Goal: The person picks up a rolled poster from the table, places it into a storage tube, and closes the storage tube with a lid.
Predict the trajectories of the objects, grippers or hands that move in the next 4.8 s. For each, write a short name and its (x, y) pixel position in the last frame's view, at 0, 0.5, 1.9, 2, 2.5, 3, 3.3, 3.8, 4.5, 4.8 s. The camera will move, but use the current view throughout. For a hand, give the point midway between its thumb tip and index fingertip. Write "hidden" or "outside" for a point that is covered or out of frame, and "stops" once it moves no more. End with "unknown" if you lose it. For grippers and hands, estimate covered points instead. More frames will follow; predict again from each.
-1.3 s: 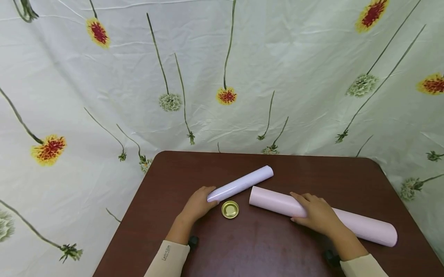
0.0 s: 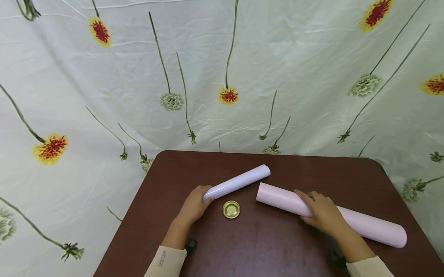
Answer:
pink storage tube: (330, 215) (338, 215) (352, 210) (352, 210) (351, 210) (349, 209) (348, 208) (345, 208) (342, 210) (341, 211)
left hand: (204, 192) (202, 192) (203, 194) (203, 195) (202, 196) (202, 196) (202, 197) (199, 193) (196, 188) (196, 188)
right hand: (289, 204) (297, 201) (310, 195) (310, 195) (309, 196) (307, 197) (307, 197) (305, 198) (303, 200) (300, 201)

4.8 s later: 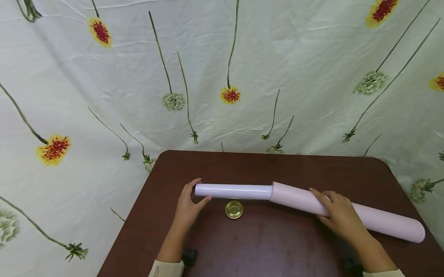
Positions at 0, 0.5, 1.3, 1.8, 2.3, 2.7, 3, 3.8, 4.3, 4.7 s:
pink storage tube: (345, 212) (340, 213) (335, 212) (331, 212) (329, 212) (328, 213) (327, 212) (324, 209) (319, 207) (316, 204)
left hand: (198, 188) (199, 188) (201, 187) (203, 188) (206, 189) (207, 190) (207, 189) (211, 189) (215, 189) (218, 189)
right hand: (304, 202) (299, 204) (295, 203) (291, 204) (290, 205) (288, 205) (288, 204) (285, 202) (281, 200) (279, 199)

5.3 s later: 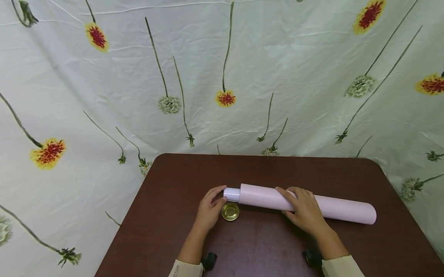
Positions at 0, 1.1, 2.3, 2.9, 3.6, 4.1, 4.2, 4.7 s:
round gold lid: (230, 212) (230, 212) (231, 212) (231, 212) (230, 211) (226, 204) (225, 202) (227, 199)
left hand: (218, 192) (224, 199) (222, 203) (224, 212) (223, 211) (220, 201) (219, 200) (221, 197)

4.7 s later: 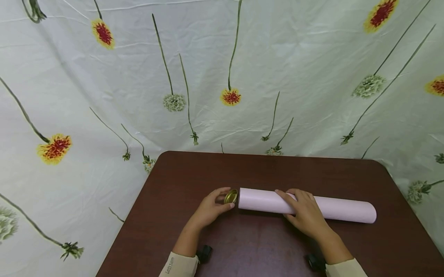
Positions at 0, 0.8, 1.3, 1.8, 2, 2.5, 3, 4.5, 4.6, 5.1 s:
pink storage tube: (307, 205) (305, 205) (303, 207) (300, 207) (298, 207) (294, 208) (293, 207) (279, 203) (276, 201) (265, 198)
left hand: (224, 195) (227, 196) (227, 197) (228, 194) (230, 192) (232, 194) (229, 193) (212, 191) (210, 190) (202, 187)
right hand: (271, 202) (270, 203) (268, 204) (265, 203) (264, 204) (259, 205) (257, 204) (278, 203) (281, 202) (298, 199)

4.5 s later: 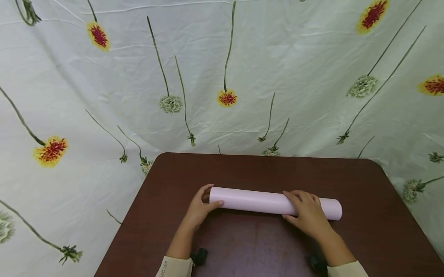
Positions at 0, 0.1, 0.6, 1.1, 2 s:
pink storage tube: (275, 203) (273, 202) (262, 198) stops
left hand: (209, 192) (207, 191) (200, 188) stops
right hand: (274, 203) (278, 203) (294, 199) (299, 199) (301, 196)

